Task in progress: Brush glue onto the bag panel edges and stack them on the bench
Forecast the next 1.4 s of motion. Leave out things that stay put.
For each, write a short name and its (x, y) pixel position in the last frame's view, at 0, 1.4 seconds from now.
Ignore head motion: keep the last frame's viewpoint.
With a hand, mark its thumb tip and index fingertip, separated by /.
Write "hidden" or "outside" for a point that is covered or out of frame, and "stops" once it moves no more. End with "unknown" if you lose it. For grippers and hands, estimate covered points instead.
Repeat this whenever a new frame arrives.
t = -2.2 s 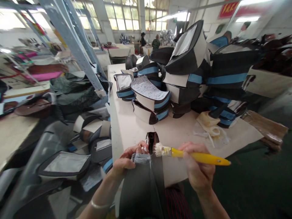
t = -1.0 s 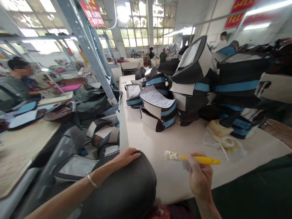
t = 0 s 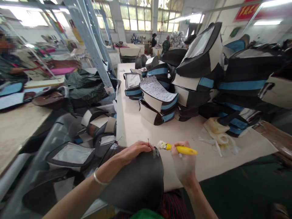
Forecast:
black bag shell with silver pocket: (133, 181) (138, 176)
left hand: (151, 149)/(154, 152) (163, 167)/(161, 156)

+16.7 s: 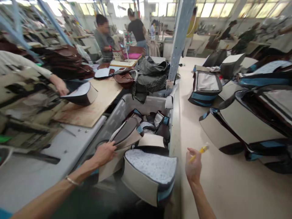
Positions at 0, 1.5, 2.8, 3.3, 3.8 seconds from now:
yellow-handled glue brush: (198, 153) outside hidden outside outside
bag shell with floral lining and blue stripe: (120, 145) outside outside outside outside
bag shell with light blue panel: hidden (147, 169) (197, 155) (186, 143) (186, 143)
left hand: (113, 153)/(115, 152) outside (214, 185)/(213, 188) outside outside
right hand: (190, 152)/(191, 150) outside unknown

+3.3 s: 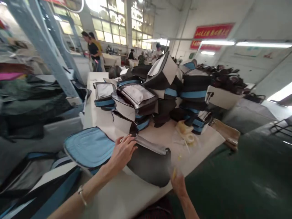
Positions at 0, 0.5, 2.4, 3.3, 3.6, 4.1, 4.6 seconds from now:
yellow-handled glue brush: (176, 168) (182, 156) (201, 137) (179, 143) (175, 143) (205, 138) (200, 136)
bag shell with floral lining and blue stripe: (147, 161) (150, 157) (149, 152) (142, 168) (142, 171) (163, 155) (161, 157)
left hand: (136, 145)/(138, 143) (161, 137)/(159, 137) (159, 145)/(154, 146) (158, 144)/(157, 144) (158, 145)/(158, 145) (172, 140)/(172, 142) (177, 144)/(173, 147)
right hand: (169, 167)/(170, 167) (176, 159)/(177, 162) (198, 134)/(198, 137) (176, 144)/(176, 144) (173, 144)/(171, 144) (202, 136)/(201, 136) (199, 134)/(198, 136)

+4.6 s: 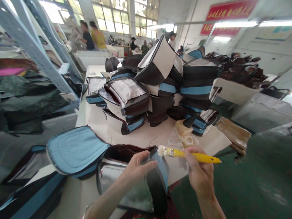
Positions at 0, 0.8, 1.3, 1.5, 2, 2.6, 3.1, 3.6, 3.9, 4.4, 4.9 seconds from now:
yellow-handled glue brush: (189, 155) (172, 146) (194, 144) (183, 147) (164, 150) (172, 146) (162, 143) (153, 142) (149, 142) (168, 135) (173, 139)
bag shell with floral lining and blue stripe: (132, 181) (134, 175) (152, 175) (145, 176) (133, 182) (122, 180) (126, 180) (125, 181) (125, 184) (129, 177) (149, 177)
left hand: (159, 161)/(157, 162) (156, 166)/(158, 155) (142, 170)/(140, 163) (128, 171)/(128, 163) (114, 175)/(116, 165) (111, 159)/(118, 157) (139, 154)/(142, 149) (136, 162)/(143, 150) (138, 161)/(143, 151) (136, 165)/(144, 153) (152, 173)/(146, 168)
right hand: (188, 152)/(187, 154) (171, 141)/(172, 146) (191, 141)/(191, 143) (183, 142)/(184, 145) (159, 146)/(161, 151) (170, 142)/(169, 146) (162, 140)/(161, 143) (152, 139)/(152, 142) (148, 141)/(148, 144) (166, 135)/(166, 135) (176, 140)/(175, 140)

